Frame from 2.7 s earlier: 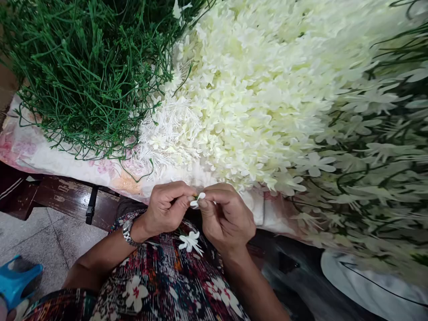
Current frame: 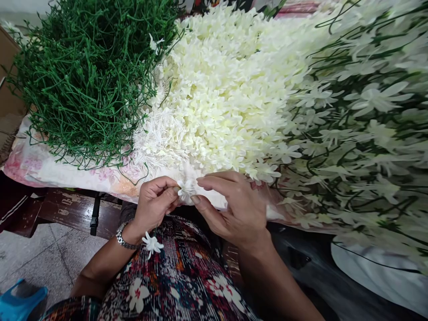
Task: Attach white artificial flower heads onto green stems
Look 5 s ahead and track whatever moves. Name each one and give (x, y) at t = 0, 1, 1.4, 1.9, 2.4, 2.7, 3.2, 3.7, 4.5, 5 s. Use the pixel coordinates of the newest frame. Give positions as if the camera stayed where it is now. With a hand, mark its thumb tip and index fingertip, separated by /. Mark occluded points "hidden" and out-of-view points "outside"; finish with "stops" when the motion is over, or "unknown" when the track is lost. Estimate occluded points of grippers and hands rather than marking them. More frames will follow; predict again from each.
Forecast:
green stem with white flowers: (160, 223) (170, 217) (167, 216) (159, 216) (162, 219) (164, 217) (212, 175) hidden hidden hidden
thin green plastic stem: (135, 183) (135, 183) (135, 183) (135, 183) (135, 183) (135, 183) (135, 183) (135, 183) (145, 178) (149, 191)
left hand: (182, 188)/(181, 196) (178, 186)/(183, 191) (177, 185)/(182, 191) (178, 181)/(175, 187) (181, 183)/(179, 189) (179, 182)/(181, 188) (164, 186)/(171, 162) (162, 182)/(168, 170) (136, 182)/(140, 185) (145, 201)/(151, 192)
right hand: (196, 197)/(196, 184) (186, 189)/(184, 189) (183, 188)/(180, 187) (200, 184)/(196, 174) (191, 187)/(185, 184) (188, 187)/(183, 187) (232, 175)/(226, 174) unknown

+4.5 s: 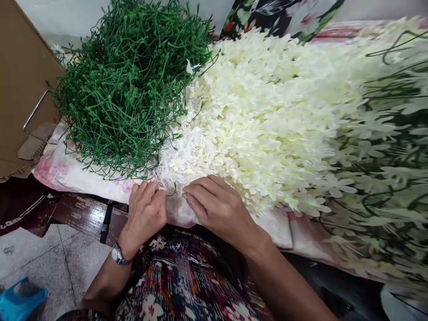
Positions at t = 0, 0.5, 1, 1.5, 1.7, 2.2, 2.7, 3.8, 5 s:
thin green plastic stem: (171, 193) (180, 211) (193, 224) (191, 217) (189, 212) (203, 212) (180, 208) (149, 212) (153, 213)
left hand: (161, 197)/(164, 200) (172, 220)/(181, 212) (195, 228)/(193, 201) (199, 217)/(208, 213) (202, 213)/(206, 213) (216, 216)/(219, 212) (196, 209)/(196, 206) (166, 213)/(161, 194) (172, 217)/(171, 216)
right hand: (190, 196)/(186, 195) (188, 213)/(181, 210) (210, 224)/(204, 217) (222, 231)/(214, 220) (267, 228)/(266, 221) (345, 215)/(341, 197) (283, 222)/(295, 215) (182, 231)/(171, 222) (186, 236)/(177, 230)

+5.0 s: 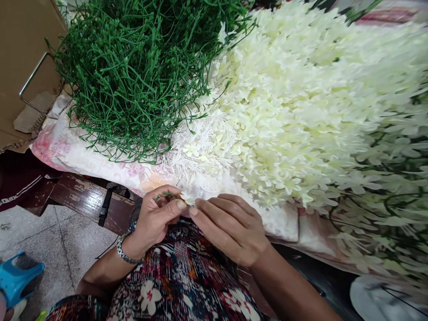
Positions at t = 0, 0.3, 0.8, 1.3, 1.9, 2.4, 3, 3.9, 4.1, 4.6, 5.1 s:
thin green plastic stem: (164, 196) (160, 195) (152, 186) (172, 188) (186, 190) (192, 190) (194, 192) (194, 198) (194, 198) (198, 202) (203, 209)
small white flower head: (185, 202) (177, 197) (169, 185) (190, 190) (208, 197) (212, 199) (211, 196) (211, 197) (213, 198) (216, 199) (220, 197)
thin white stamen: hidden hidden (192, 166) (214, 188) (217, 202) (231, 209) (231, 210) (223, 204) (224, 201) hidden hidden
left hand: (186, 201)/(182, 201) (182, 196)/(177, 198) (169, 187)/(169, 184) (189, 192)/(188, 188) (207, 197)/(209, 194) (216, 200)/(217, 199) (213, 198)/(217, 193) (213, 201)/(218, 192) (212, 201)/(218, 192) (213, 202)/(222, 193) (208, 205)/(230, 198)
right hand: (198, 222)/(190, 216) (189, 227)/(176, 215) (195, 163)/(198, 167) (225, 194)/(223, 193) (220, 205)/(218, 203) (227, 212)/(233, 205) (228, 216)/(234, 211) (222, 210)/(226, 208) (226, 208)/(226, 203) (225, 203)/(225, 194) (226, 202)/(225, 188)

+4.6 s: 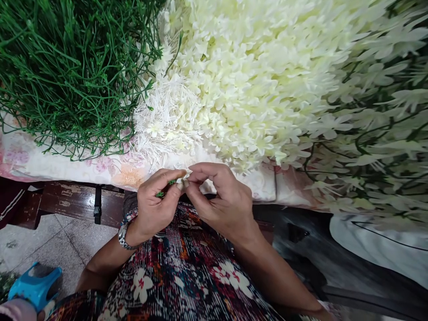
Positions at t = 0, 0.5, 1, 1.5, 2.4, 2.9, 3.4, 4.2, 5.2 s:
thin green plastic stem: (167, 187) (173, 194) (174, 203) (173, 206) (167, 192) (177, 204) (179, 209) (175, 206) (175, 202)
small white flower head: (183, 180) (187, 178) (185, 186) (187, 188) (196, 191) (195, 202) (194, 202) (191, 200) (188, 195)
left hand: (182, 184)/(189, 172) (178, 188)/(196, 177) (181, 197)/(183, 179) (176, 196)/(191, 192) (180, 191)/(190, 190) (176, 195)/(192, 186) (175, 201)/(190, 200) (175, 198)/(190, 202) (176, 194)/(188, 199)
right hand: (193, 183)/(189, 173) (194, 182)/(187, 168) (194, 189)/(187, 182) (193, 193)/(187, 188) (197, 194)/(195, 190) (198, 205)/(195, 202) (199, 204)/(195, 202) (194, 202)/(193, 202) (190, 198)/(190, 197)

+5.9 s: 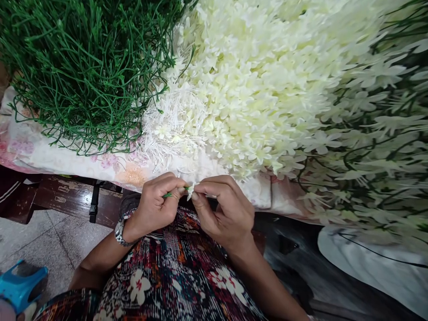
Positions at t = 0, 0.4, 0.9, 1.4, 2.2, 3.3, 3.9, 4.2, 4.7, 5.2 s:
thin green plastic stem: (174, 193) (180, 195) (180, 194) (182, 194) (185, 193) (184, 194) (186, 194) (186, 195) (184, 192) (174, 189)

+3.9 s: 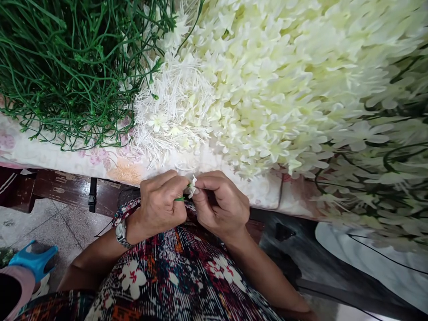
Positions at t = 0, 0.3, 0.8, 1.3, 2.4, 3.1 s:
thin green plastic stem: (182, 196) (182, 197) (179, 194) (168, 192) (174, 195) (160, 183)
left hand: (179, 188)/(187, 196) (178, 189)/(186, 198) (180, 187)/(190, 191) (179, 188)/(188, 194) (181, 186)/(190, 189) (183, 187)/(179, 188)
right hand: (194, 190)/(193, 187) (194, 190)/(192, 187) (193, 189)/(193, 189) (193, 199)/(195, 195) (193, 188)/(190, 188) (203, 195)/(203, 187)

